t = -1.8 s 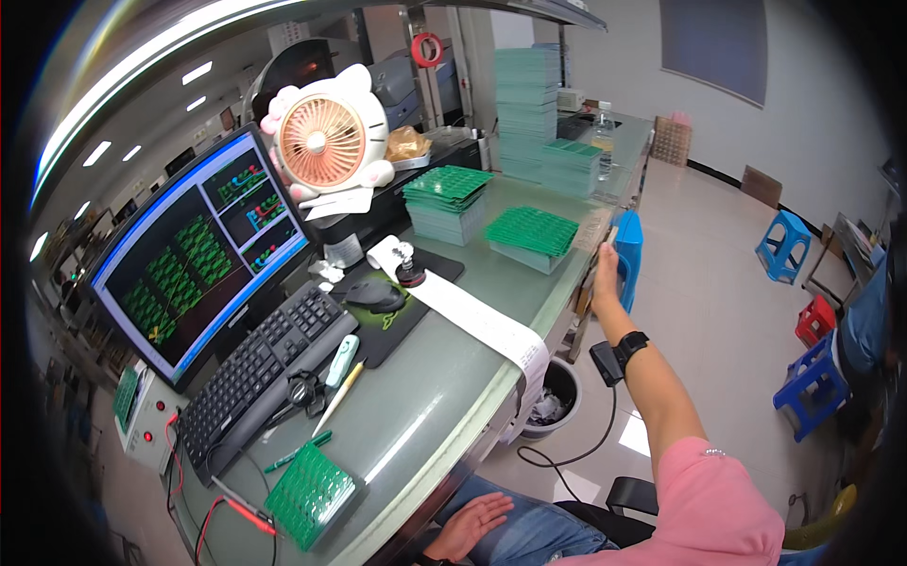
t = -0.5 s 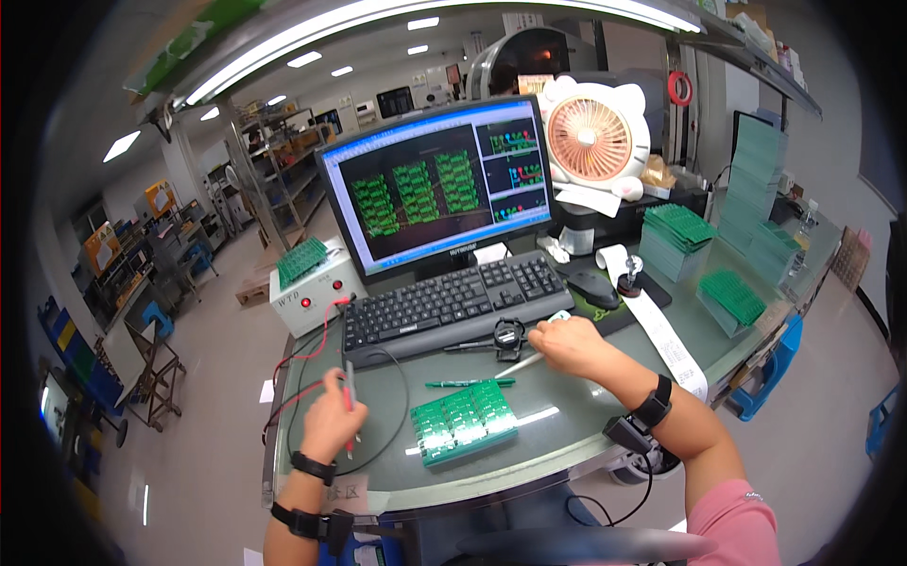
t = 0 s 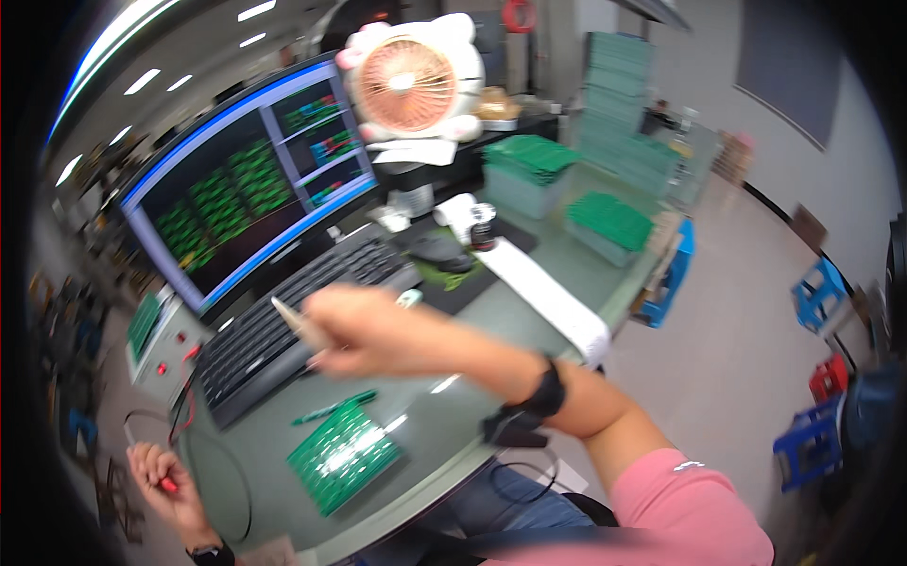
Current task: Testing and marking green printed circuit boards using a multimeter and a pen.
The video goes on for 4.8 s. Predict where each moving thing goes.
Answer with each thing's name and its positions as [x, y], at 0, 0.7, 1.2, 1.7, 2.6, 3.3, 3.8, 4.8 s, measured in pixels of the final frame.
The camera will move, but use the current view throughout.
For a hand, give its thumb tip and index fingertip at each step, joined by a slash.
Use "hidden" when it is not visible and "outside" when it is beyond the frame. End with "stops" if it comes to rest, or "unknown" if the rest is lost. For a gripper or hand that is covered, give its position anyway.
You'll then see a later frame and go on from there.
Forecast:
white craft knife pen with yellow tip: [303, 327] [314, 420] [323, 432] [381, 364] [399, 266] [411, 239] [404, 253] [301, 351]
red test probe: [166, 484] [190, 416] [190, 408] [212, 415] [330, 446] [335, 446] [337, 444] [311, 454]
gray test probe with black lead: [209, 437] [170, 417] [174, 406] [187, 412] [299, 420] [306, 421] [305, 417] [278, 429]
left hand: [130, 449]/[141, 468] [161, 401]/[183, 407] [176, 409]/[173, 378] [198, 402]/[204, 397] [348, 444]/[355, 440] [350, 444]/[360, 440] [352, 442]/[360, 439] [334, 452]/[332, 445]
right hand: [327, 360]/[330, 335] [302, 390]/[302, 367] [306, 393]/[302, 365] [321, 343]/[317, 316] [361, 257]/[367, 258] [384, 224]/[394, 222] [370, 241]/[375, 241] [293, 326]/[300, 319]

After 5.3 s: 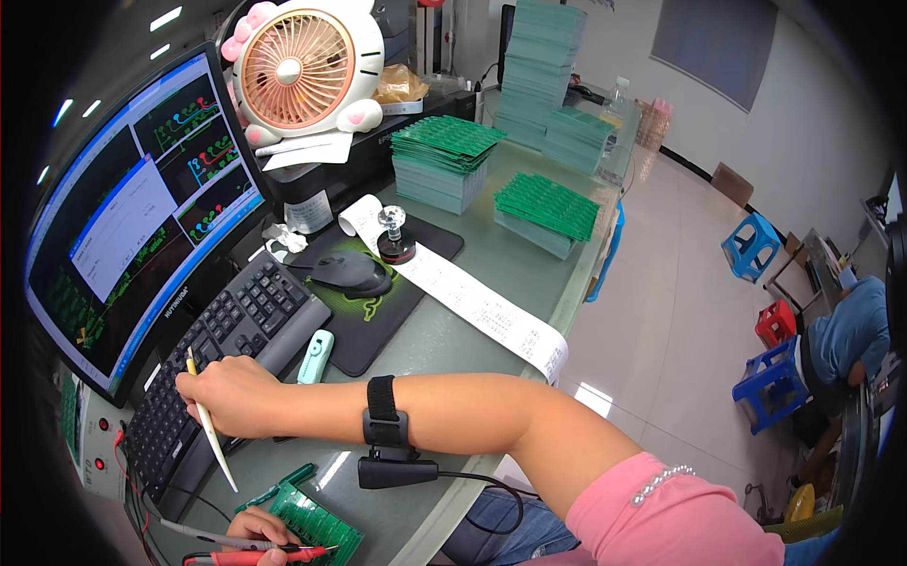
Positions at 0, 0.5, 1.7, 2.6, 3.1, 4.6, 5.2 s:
white craft knife pen with yellow tip: [208, 424] [208, 426] [295, 285] [283, 285] [315, 309] [316, 490] [328, 494]
red test probe: [269, 556] [269, 558] [278, 548] [279, 544] [286, 536] [186, 500] outside
gray test probe with black lead: [227, 539] [227, 541] [237, 526] [239, 520] [242, 510] [165, 493] [201, 550]
left hand: [286, 551]/[280, 540] [285, 554]/[280, 542] [295, 542]/[297, 531] [299, 539]/[304, 530] [307, 534]/[309, 522] [166, 483]/[190, 474] [202, 551]/[262, 559]
right hand: [199, 410]/[205, 402] [199, 412]/[203, 402] [267, 278]/[278, 272] [250, 283]/[257, 274] [277, 318]/[283, 311] [344, 536]/[270, 488] [371, 533]/[286, 493]

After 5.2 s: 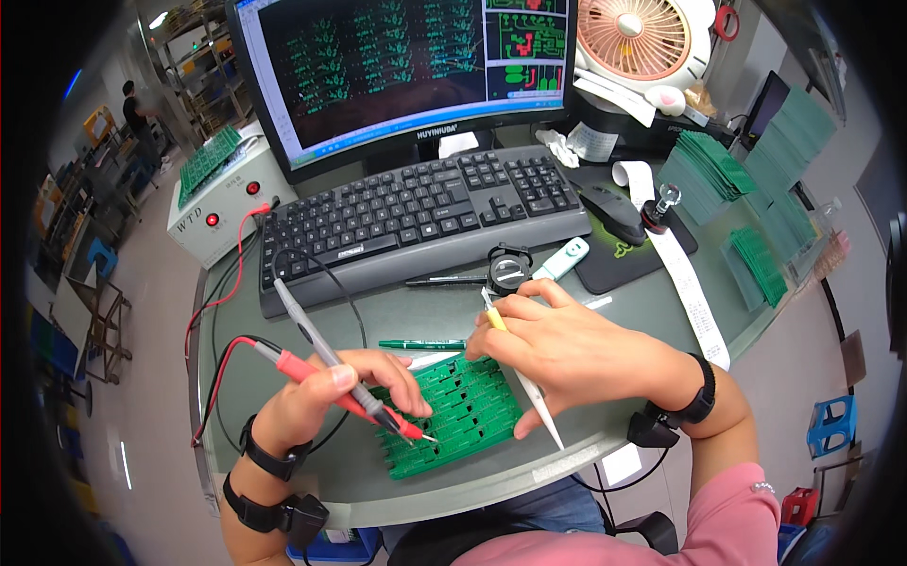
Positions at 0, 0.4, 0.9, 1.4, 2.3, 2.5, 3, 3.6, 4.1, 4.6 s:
white craft knife pen with yellow tip: [523, 375] [523, 378] [526, 379] [419, 434] [508, 386] [454, 381] [482, 361] [445, 437] [442, 441] [439, 443]
red test probe: [349, 398] [362, 415] [335, 363] [303, 307] [268, 333] [332, 417] [260, 398] [285, 414] [292, 425] [294, 428]
gray test probe with black lead: [335, 361] [347, 380] [314, 333] [276, 285] [252, 292] [345, 365] [423, 365] [425, 424] [427, 429] [427, 431]
green printed circuit board panel: [453, 413] [452, 413] [444, 416] [431, 413] [437, 405] [437, 415] stops
left hand: [347, 363]/[403, 403] [373, 404]/[417, 436] [333, 331]/[390, 361] [298, 280]/[339, 286] [269, 290]/[295, 334] [366, 405]/[364, 439] [297, 407]/[287, 384] [315, 434]/[302, 408] [328, 444]/[317, 416] [330, 447]/[317, 418]
right hand: [525, 431]/[485, 353] [528, 431]/[487, 361] [527, 431]/[489, 360] [429, 469]/[384, 410] [468, 435]/[447, 377] [367, 385]/[360, 350] [385, 380]/[411, 373] [388, 452]/[406, 433] [387, 460]/[405, 436] [385, 460]/[402, 439]

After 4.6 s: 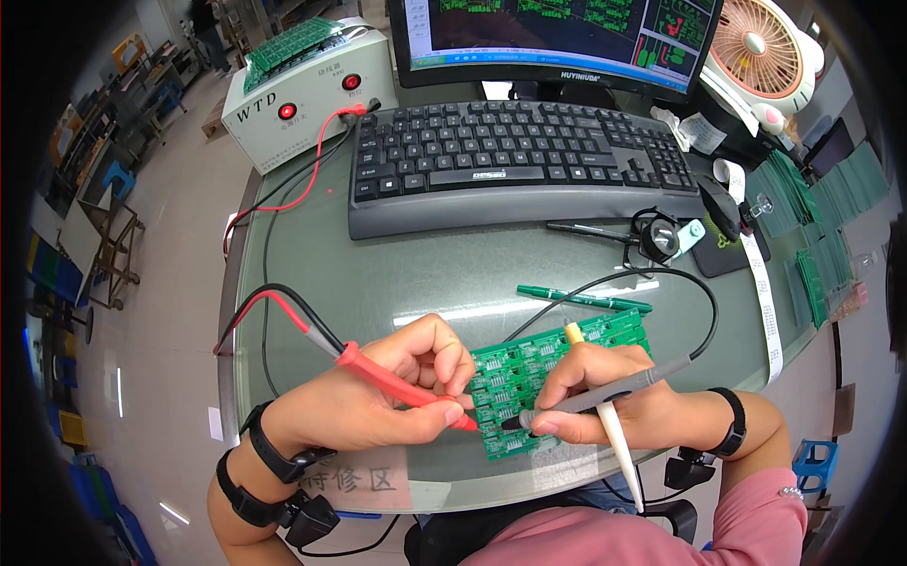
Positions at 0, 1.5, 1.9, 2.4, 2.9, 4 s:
white craft knife pen with yellow tip: [607, 410] [595, 420] [615, 396] [629, 394] [621, 395] [533, 394]
gray test probe with black lead: [592, 396] [593, 402] [601, 371] [618, 367] [614, 375] [522, 355]
left hand: [457, 416]/[444, 379] [457, 416]/[433, 383] [457, 418]/[432, 387] [457, 413]/[431, 381] [460, 417]/[434, 384] [436, 407]/[411, 377]
right hand: [535, 432]/[554, 406] [532, 441]/[545, 416] [549, 406]/[565, 396] [558, 395]/[584, 393] [553, 404]/[579, 393] [504, 397]/[524, 367]

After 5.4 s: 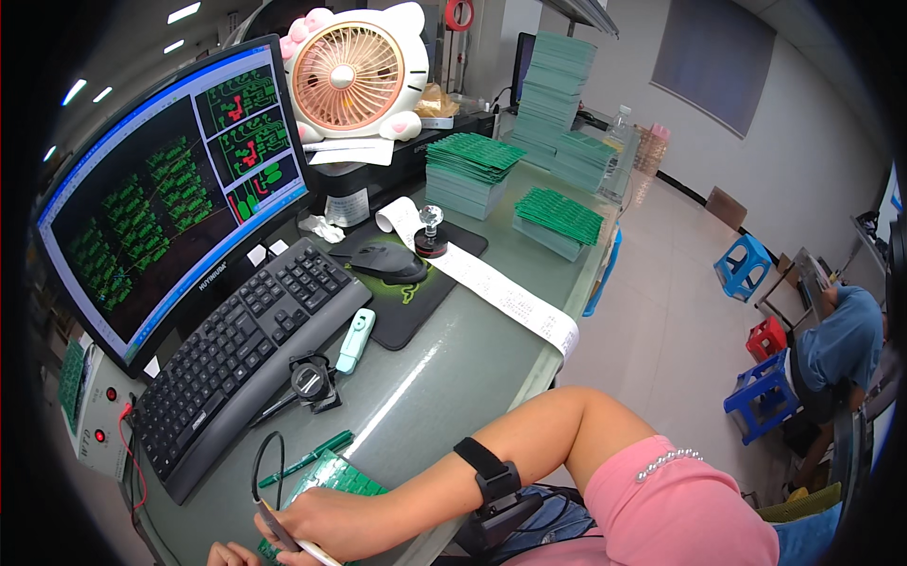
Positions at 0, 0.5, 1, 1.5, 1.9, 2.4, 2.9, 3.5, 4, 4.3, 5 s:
white craft knife pen with yellow tip: [315, 552] [322, 323] [329, 305] [322, 491] [332, 500] [337, 531] [333, 519] [336, 530] stops
gray test probe with black lead: [278, 529] [262, 280] [280, 285] [259, 482] [277, 494] [293, 513] [301, 502] [319, 518] stops
right hand: [288, 559]/[286, 539] [283, 314]/[300, 302] [294, 306]/[311, 297] [267, 514]/[287, 511] [286, 530]/[302, 522] [287, 550]/[300, 531] [292, 539]/[306, 521] [313, 558]/[315, 537] stops

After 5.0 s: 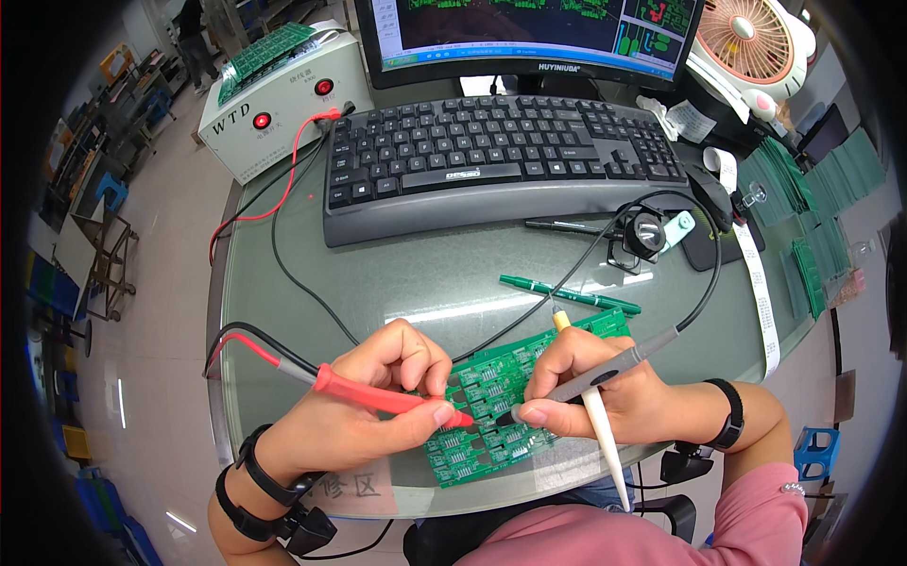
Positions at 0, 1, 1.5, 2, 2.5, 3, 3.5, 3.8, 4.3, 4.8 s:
white craft knife pen with yellow tip: [595, 405] [617, 393] [620, 393] [619, 391] [623, 374] [652, 274] [532, 291] [584, 342] [632, 306] [637, 299]
red test probe: [394, 402] [393, 399] [396, 411] [397, 411] [402, 405] [257, 352] [250, 355] [290, 343] [354, 323] [373, 336]
gray test probe with black lead: [581, 382] [601, 341] [606, 359] [608, 361] [593, 316] [207, 269] [190, 281] [250, 262] [349, 252] [356, 261]
green printed circuit board panel: [522, 400] [522, 400] [522, 400] [522, 400] [518, 407] [354, 383] [319, 304] [390, 290] [519, 343] [522, 339]
left hand: [448, 414]/[409, 386] [451, 411]/[405, 378] [448, 420]/[408, 392] [449, 421]/[410, 394] [455, 415]/[463, 358] [273, 308]/[283, 345] [233, 275]/[248, 329] [308, 247]/[346, 277] [416, 298]/[456, 303] [439, 308]/[453, 313]
right hand: [524, 423]/[545, 394] [535, 382]/[562, 369] [546, 387]/[573, 378] [543, 392]/[571, 377] [538, 353]/[561, 345] [555, 246]/[556, 266] [466, 311]/[434, 246] [495, 329]/[469, 312] [579, 294]/[569, 275] [582, 272]/[572, 260]

